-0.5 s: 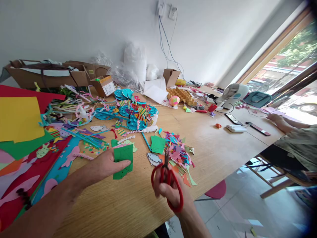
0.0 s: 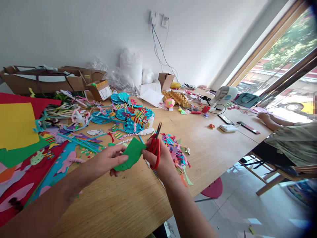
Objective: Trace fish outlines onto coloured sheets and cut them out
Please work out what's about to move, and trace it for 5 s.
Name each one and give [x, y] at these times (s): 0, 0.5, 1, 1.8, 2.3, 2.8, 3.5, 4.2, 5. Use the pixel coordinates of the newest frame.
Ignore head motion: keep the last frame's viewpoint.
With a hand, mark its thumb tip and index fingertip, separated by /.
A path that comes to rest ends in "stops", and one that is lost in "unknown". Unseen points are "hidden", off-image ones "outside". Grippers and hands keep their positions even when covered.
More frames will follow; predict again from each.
green sheet with fish outline: [132, 153] [126, 146] [120, 144] [125, 146] [121, 143] [126, 151] [115, 143] [117, 144] [120, 145]
red-handled scissors: [155, 145] [151, 150] [134, 183] [134, 181] [138, 181] [152, 152] [127, 182] [127, 182] [129, 180]
left hand: [130, 157]/[131, 157] [128, 155]/[129, 159] [120, 150]/[121, 158] [124, 152]/[124, 160] [121, 149]/[115, 159] [128, 160]/[121, 169] [122, 151]/[121, 156] [122, 151]/[123, 155] unknown
right hand: [142, 152]/[147, 147] [138, 149]/[144, 147] [123, 182]/[128, 198] [127, 173]/[125, 192] [129, 174]/[130, 187] [137, 154]/[144, 150] [117, 173]/[118, 189] [118, 173]/[120, 189] [126, 171]/[120, 188]

